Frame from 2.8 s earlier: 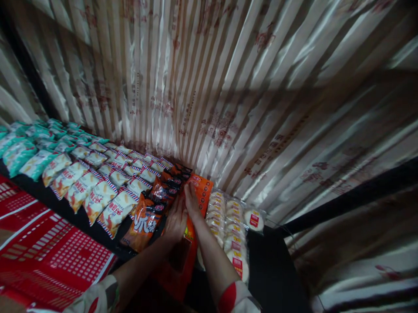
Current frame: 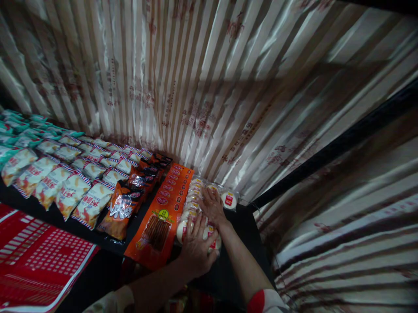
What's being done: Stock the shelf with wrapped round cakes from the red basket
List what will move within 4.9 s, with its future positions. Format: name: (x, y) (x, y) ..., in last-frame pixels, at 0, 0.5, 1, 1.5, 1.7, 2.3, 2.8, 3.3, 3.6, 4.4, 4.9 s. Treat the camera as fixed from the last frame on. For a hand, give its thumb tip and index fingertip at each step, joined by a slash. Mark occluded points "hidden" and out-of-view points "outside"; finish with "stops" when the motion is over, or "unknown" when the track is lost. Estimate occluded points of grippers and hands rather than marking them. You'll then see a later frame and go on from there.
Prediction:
left hand: (219, 252)/(219, 230) (215, 248)/(214, 232) (214, 248)/(213, 230) (212, 247)/(210, 230) (210, 245)/(209, 229) (207, 243)/(207, 226) (208, 243)/(207, 226) (208, 245)/(208, 227) (208, 247)/(207, 224) (176, 268)/(179, 246) (176, 245)/(180, 229)

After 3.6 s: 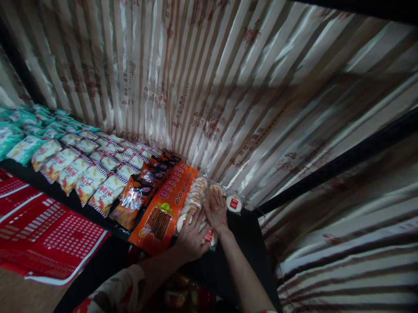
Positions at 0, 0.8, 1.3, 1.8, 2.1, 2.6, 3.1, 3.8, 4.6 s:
left hand: (212, 245)/(212, 224) (182, 261)/(185, 241) (182, 240)/(186, 225) (180, 204)/(182, 194) (181, 205)/(183, 194) (173, 196)/(175, 185) (177, 198)/(177, 187) stops
right hand: (205, 201)/(209, 191) (212, 239)/(215, 223) (215, 231)/(217, 218) (195, 200)/(195, 189) (193, 198)/(193, 190) (189, 193)/(189, 186) (191, 194)/(190, 188) (189, 194)/(188, 188) (189, 193)/(187, 191)

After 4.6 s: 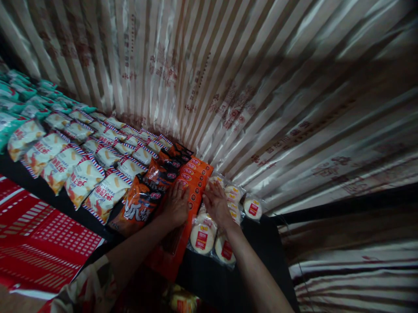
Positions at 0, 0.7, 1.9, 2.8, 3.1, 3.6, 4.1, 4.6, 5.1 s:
right hand: (204, 196)/(200, 192) (205, 200)/(200, 195) (198, 208)/(198, 199) (198, 207)/(198, 197) (195, 206)/(197, 192) (196, 204)/(197, 192) (195, 200)/(196, 188) stops

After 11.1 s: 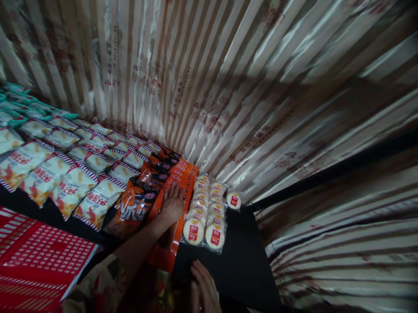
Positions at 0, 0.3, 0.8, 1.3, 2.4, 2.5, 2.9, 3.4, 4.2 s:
left hand: (184, 200)/(183, 190) (182, 198)/(181, 188) (182, 200)/(182, 189) (173, 200)/(177, 188) (180, 201)/(180, 191) stops
right hand: (194, 284)/(189, 268) (186, 288)/(181, 272) (181, 298)/(177, 280) (181, 312)/(179, 293) (168, 251)/(168, 230) (167, 249)/(167, 228) stops

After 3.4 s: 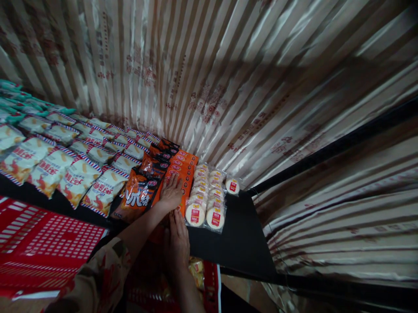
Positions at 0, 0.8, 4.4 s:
right hand: (170, 231)/(171, 213) (170, 230)/(171, 213) (174, 174)/(182, 170)

